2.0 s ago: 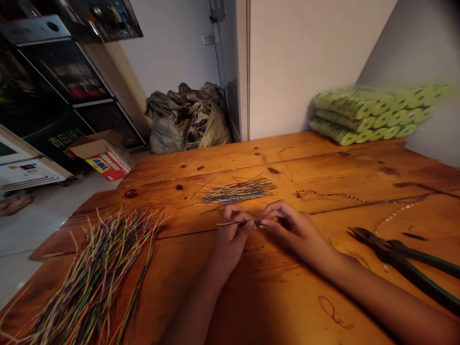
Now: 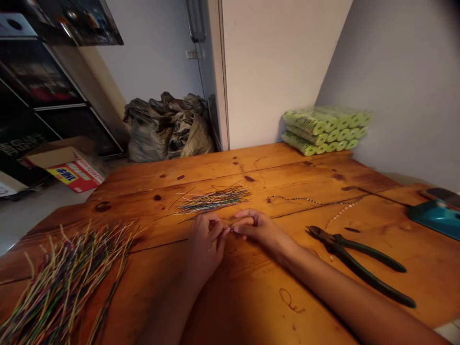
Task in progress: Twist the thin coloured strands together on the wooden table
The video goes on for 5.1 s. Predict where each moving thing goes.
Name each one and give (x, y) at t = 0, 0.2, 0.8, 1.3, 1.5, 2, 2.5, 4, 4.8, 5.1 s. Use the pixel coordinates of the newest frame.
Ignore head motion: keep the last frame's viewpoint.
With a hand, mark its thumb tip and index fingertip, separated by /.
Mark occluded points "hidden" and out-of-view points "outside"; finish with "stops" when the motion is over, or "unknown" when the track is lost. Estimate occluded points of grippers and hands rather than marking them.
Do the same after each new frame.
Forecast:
left hand: (224, 229)/(226, 230) (224, 229)/(226, 231) (226, 230)/(229, 234) (227, 231)/(228, 236) (228, 232)/(230, 237) (226, 231)/(228, 233) (225, 227)/(228, 236) (220, 222)/(225, 230) (223, 225)/(223, 223) (222, 226)/(221, 222)
right hand: (234, 228)/(236, 218) (233, 228)/(239, 217) (233, 226)/(236, 222) (231, 241)/(233, 235) (233, 240)/(231, 234) (233, 234)/(232, 240) (236, 233)/(237, 235) (237, 226)/(226, 221) (238, 227)/(231, 227) (239, 229)/(230, 228)

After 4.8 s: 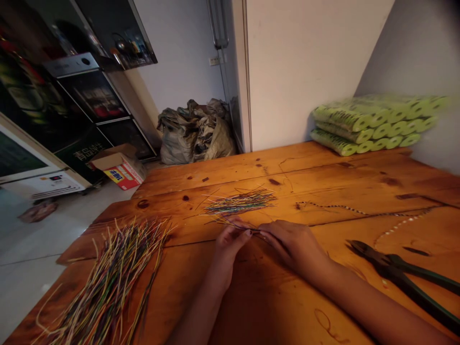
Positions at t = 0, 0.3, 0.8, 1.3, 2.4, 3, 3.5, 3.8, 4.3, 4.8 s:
small bunch of thin coloured strands: (252, 230) (251, 230) (249, 228) (245, 229) (263, 235) (254, 234) (254, 233) (254, 233) (262, 227) (267, 221)
left hand: (250, 231)/(249, 229) (249, 231)/(247, 228) (248, 229)/(246, 227) (241, 223)/(243, 225) (160, 249)/(154, 250) (240, 226)/(245, 218) (245, 235)/(246, 234) (244, 234)/(242, 236) (230, 222)/(234, 213) (243, 231)/(247, 219)
right hand: (266, 234)/(258, 233) (267, 236)/(257, 234) (263, 233)/(259, 235) (260, 236)/(254, 237) (271, 224)/(268, 224) (261, 237)/(262, 234) (264, 231)/(263, 233) (263, 233)/(262, 234) (270, 222)/(267, 224) (275, 214)/(273, 220)

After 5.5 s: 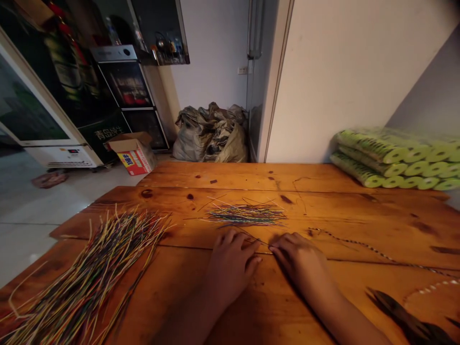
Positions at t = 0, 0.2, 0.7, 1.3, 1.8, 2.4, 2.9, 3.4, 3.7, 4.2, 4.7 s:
small bunch of thin coloured strands: (264, 245) (265, 243) (267, 246) (259, 254) (263, 252) (263, 251) (265, 253) (264, 255) (274, 245) (278, 232) (283, 229)
left hand: (259, 258)/(261, 244) (258, 253)/(261, 242) (254, 244)/(259, 238) (249, 238)/(254, 238) (248, 238)/(252, 244) (259, 248)/(263, 247) (261, 253)/(267, 246) (267, 261)/(266, 250) (242, 236)/(246, 232) (233, 234)/(239, 231) (229, 228)/(231, 228)
right hand: (273, 246)/(271, 248) (277, 243)/(272, 245) (274, 246)/(270, 251) (263, 262)/(259, 268) (275, 242)/(267, 247) (270, 247)/(263, 257) (267, 252)/(263, 268) (265, 256)/(265, 274) (274, 245)/(269, 254) (280, 237)/(274, 246) (285, 235)/(278, 239)

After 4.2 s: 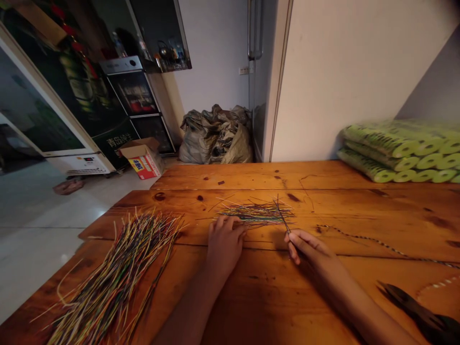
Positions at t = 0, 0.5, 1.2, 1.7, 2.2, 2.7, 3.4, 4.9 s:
small bunch of thin coloured strands: (287, 229) (292, 226) (289, 231) (285, 238) (280, 240) (296, 224) (292, 227) (269, 248)
left hand: (243, 232)/(249, 229) (240, 226)/(241, 227) (235, 219)/(237, 224) (268, 241)/(271, 246) (271, 250)/(271, 258) (259, 239)/(258, 240) (247, 234)/(249, 236) (272, 248)/(271, 246)
right hand: (289, 233)/(284, 242) (294, 231)/(287, 236) (289, 233)/(283, 236) (288, 236)/(283, 242) (281, 241)/(279, 249) (298, 230)/(293, 236) (295, 230)/(297, 240) (276, 253)/(272, 268)

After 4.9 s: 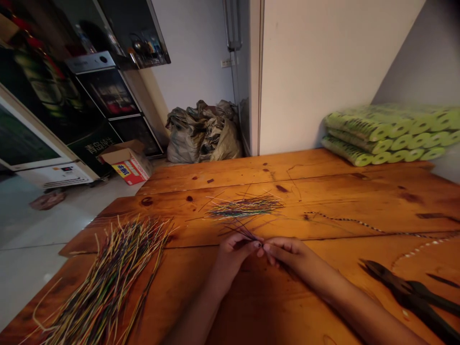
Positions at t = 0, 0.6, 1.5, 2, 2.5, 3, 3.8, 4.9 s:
small bunch of thin coloured strands: (257, 241) (244, 232) (246, 235) (248, 237) (253, 239) (251, 237) (259, 238) (250, 237)
left hand: (260, 240)/(260, 238) (239, 227)/(239, 227) (242, 231)/(243, 230) (245, 231)/(244, 231) (248, 232)/(249, 233) (253, 235)/(252, 235) (262, 247)/(259, 238) (256, 236)/(253, 240)
right hand: (264, 245)/(262, 259) (418, 266)/(384, 240) (358, 340)/(340, 288) unknown

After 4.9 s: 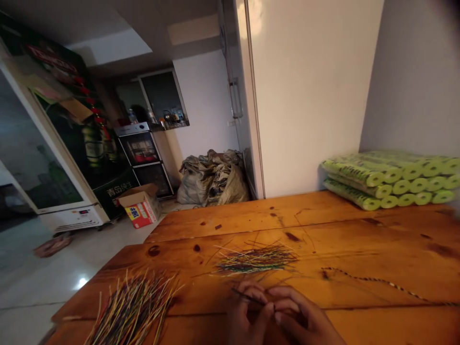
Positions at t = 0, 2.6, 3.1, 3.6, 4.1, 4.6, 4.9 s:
small bunch of thin coloured strands: (263, 304) hidden hidden (271, 310) (271, 310) (268, 306) (272, 313)

